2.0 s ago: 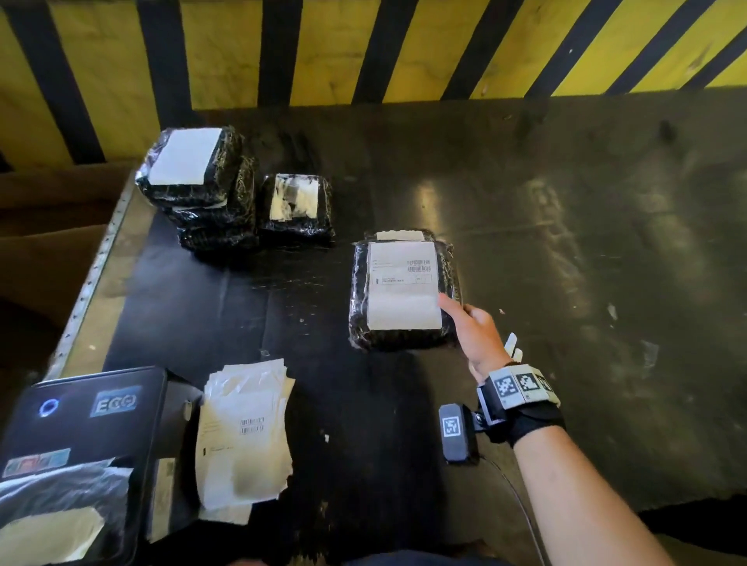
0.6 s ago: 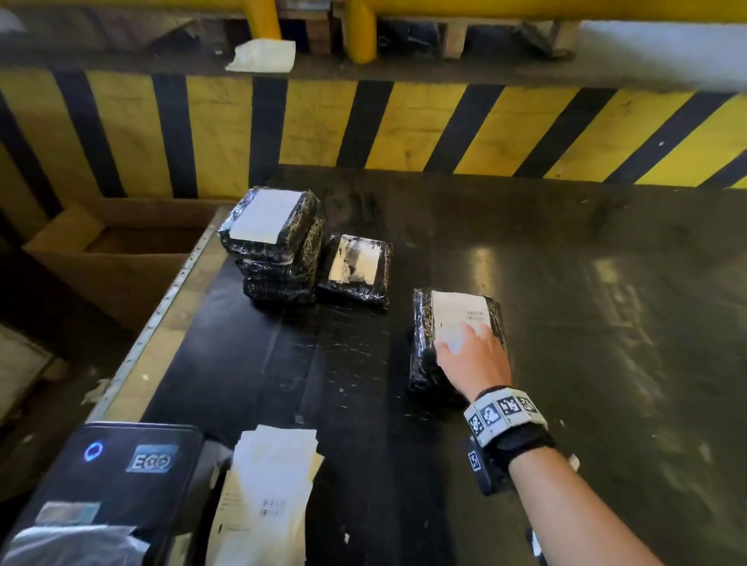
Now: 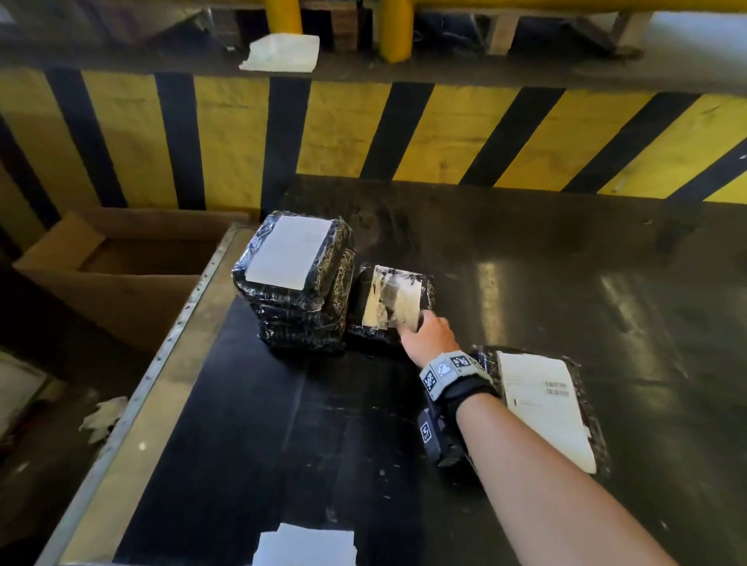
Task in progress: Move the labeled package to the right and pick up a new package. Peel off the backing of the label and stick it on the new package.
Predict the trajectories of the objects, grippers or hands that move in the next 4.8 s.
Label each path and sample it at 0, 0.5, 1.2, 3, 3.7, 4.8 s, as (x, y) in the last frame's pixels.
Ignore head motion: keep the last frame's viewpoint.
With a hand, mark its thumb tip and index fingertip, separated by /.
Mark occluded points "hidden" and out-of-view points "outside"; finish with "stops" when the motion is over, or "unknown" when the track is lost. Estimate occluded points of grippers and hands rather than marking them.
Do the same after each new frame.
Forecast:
white shipping label: (306, 549) (306, 549) (306, 549) (306, 549) outside outside

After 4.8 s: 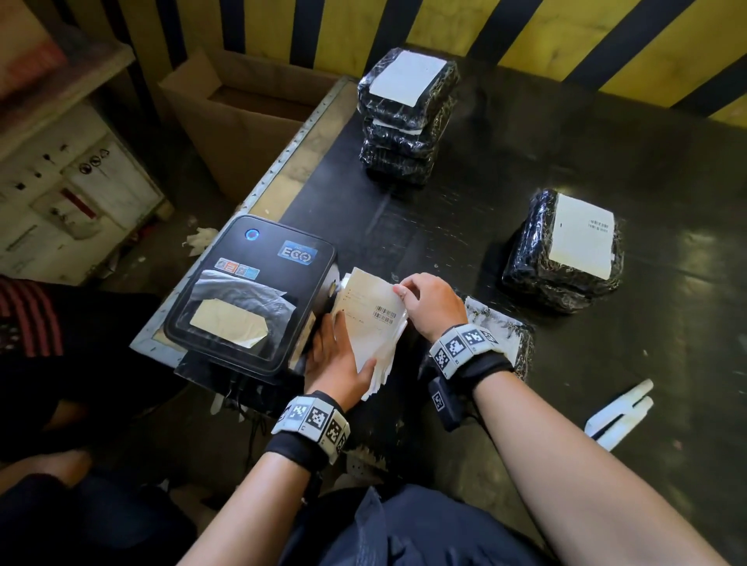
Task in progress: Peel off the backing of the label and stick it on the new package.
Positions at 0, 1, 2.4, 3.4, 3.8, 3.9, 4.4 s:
white shipping label: (373, 315) (459, 292) (518, 305) (507, 334) (512, 346) (512, 344) (538, 309)
left hand: (375, 356)/(335, 310) (468, 298)/(462, 296) (564, 322)/(566, 300) (574, 314)/(574, 307) (587, 313)/(585, 314) (586, 311)/(584, 312) (581, 281)/(578, 287)
right hand: (397, 283)/(399, 290) (516, 322)/(506, 326) (576, 308)/(557, 311) (578, 316)/(563, 317) (583, 320)/(570, 330) (587, 320)/(580, 333) (622, 363)/(609, 372)

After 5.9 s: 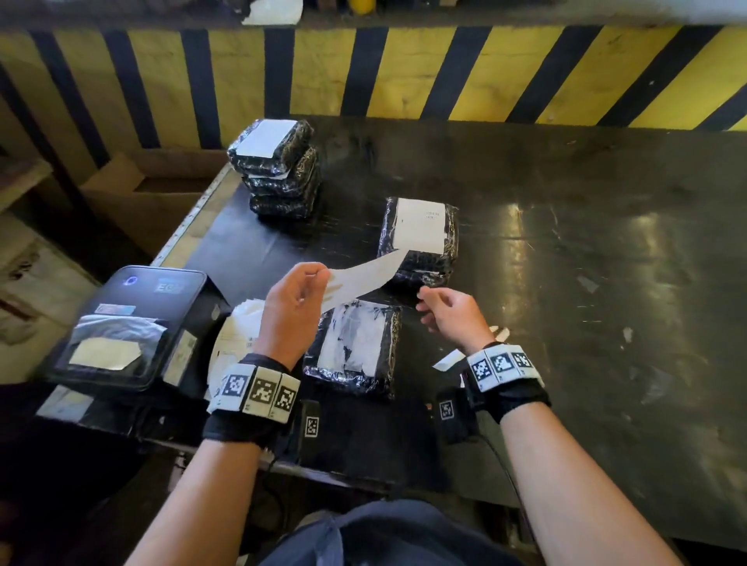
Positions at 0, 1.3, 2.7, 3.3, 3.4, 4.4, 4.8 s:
white shipping label: (360, 280) (334, 327) (356, 331) stops
left hand: (325, 272)/(331, 278) (303, 338)/(310, 319) (330, 335)/(330, 312) (330, 337)/(332, 314) (330, 337)/(332, 315) (350, 315)/(356, 297) (343, 307)/(346, 290)
right hand: (423, 285)/(418, 302) (358, 294)/(350, 298) (374, 306)/(374, 306) (367, 308)/(379, 298) (370, 307)/(386, 297) (377, 313)/(379, 301) (377, 313)/(381, 301)

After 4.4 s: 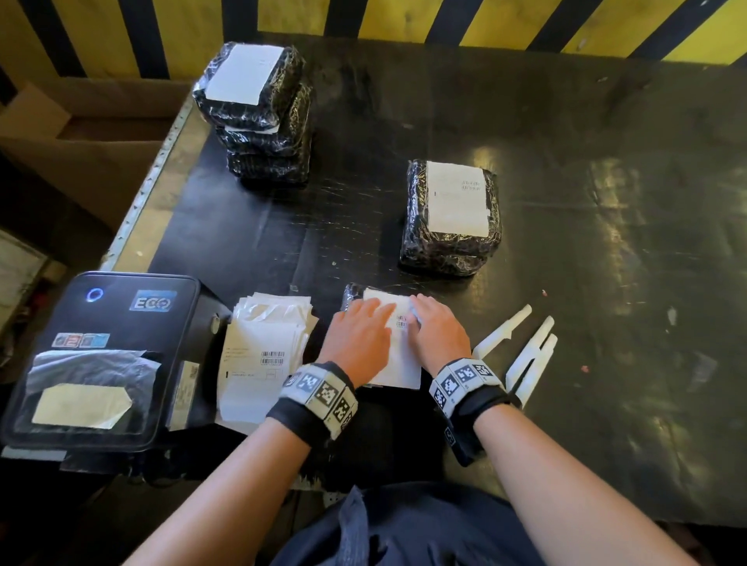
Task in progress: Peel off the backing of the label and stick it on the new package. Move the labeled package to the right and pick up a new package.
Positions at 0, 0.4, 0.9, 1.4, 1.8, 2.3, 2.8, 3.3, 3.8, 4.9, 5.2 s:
left hand: (388, 323)/(391, 297) (373, 307)/(372, 283) (361, 356)/(366, 319) (363, 358)/(375, 326) (364, 375)/(372, 347) (370, 379)/(370, 348) (357, 385)/(334, 347) (349, 383)/(342, 357) unknown
right hand: (413, 313)/(412, 294) (413, 312)/(413, 293) (412, 316)/(413, 297) (407, 366)/(411, 336) (402, 391)/(401, 365) (409, 386)/(414, 376) (427, 364)/(442, 354) (424, 365)/(433, 366) unknown

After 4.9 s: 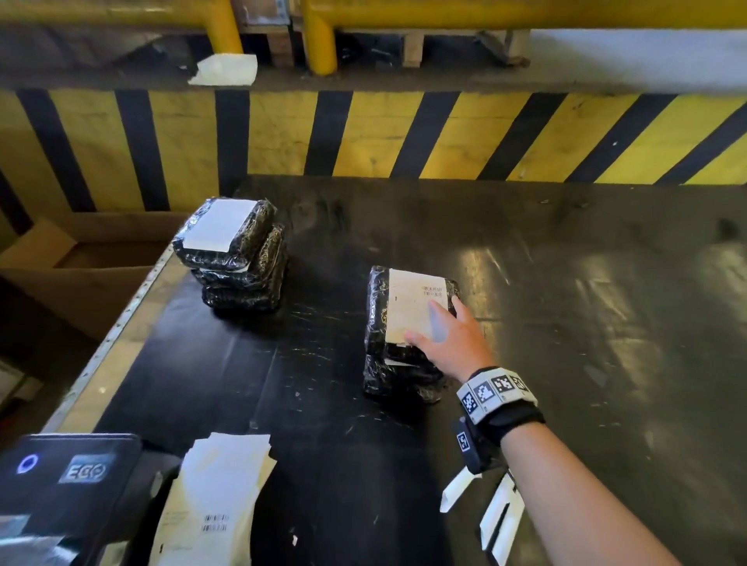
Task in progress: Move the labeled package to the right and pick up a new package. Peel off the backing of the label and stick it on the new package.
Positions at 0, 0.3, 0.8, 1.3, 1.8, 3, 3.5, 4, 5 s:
black plastic-wrapped package: (223, 232) (223, 232) (223, 232) hidden hidden hidden hidden (347, 525) (347, 525)
white shipping label: (204, 519) (204, 519) (204, 519) (204, 519) (204, 519) (204, 519) (204, 519) (204, 519) (221, 511)

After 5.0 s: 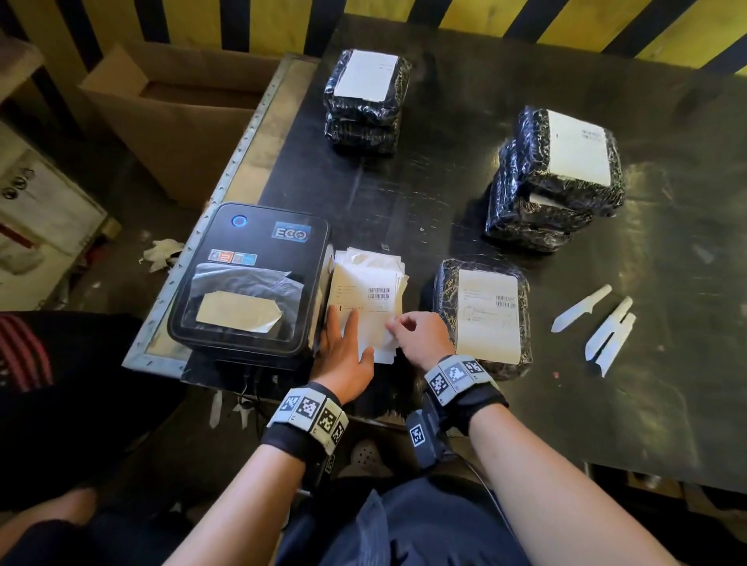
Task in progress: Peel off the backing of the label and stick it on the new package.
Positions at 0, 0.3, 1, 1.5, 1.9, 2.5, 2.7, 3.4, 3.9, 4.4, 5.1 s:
white shipping label: (364, 306) (374, 304) (430, 281) (541, 250) (559, 249) (553, 264) (545, 305) (551, 261) (548, 236) (530, 234) (548, 230)
curled white label backing: hidden hidden hidden hidden hidden hidden hidden (593, 291) (629, 313) (612, 319) hidden
left hand: (369, 349)/(351, 308) (367, 345)/(342, 310) (444, 303)/(427, 255) (546, 279)/(537, 241) (558, 271)/(552, 246) (554, 264)/(555, 247) (562, 263)/(565, 257) (537, 213)/(536, 229) (525, 186)/(526, 199) (519, 204)/(518, 212) (533, 311)/(529, 280)
right hand: (388, 321)/(388, 336) (403, 316)/(401, 336) (478, 268)/(472, 289) (560, 243)/(541, 257) (567, 264)/(554, 264) (560, 263)/(551, 264) (560, 263)/(557, 265) (604, 298)/(590, 306) (660, 343)/(648, 358) (639, 303)/(627, 320) (611, 202)/(598, 209)

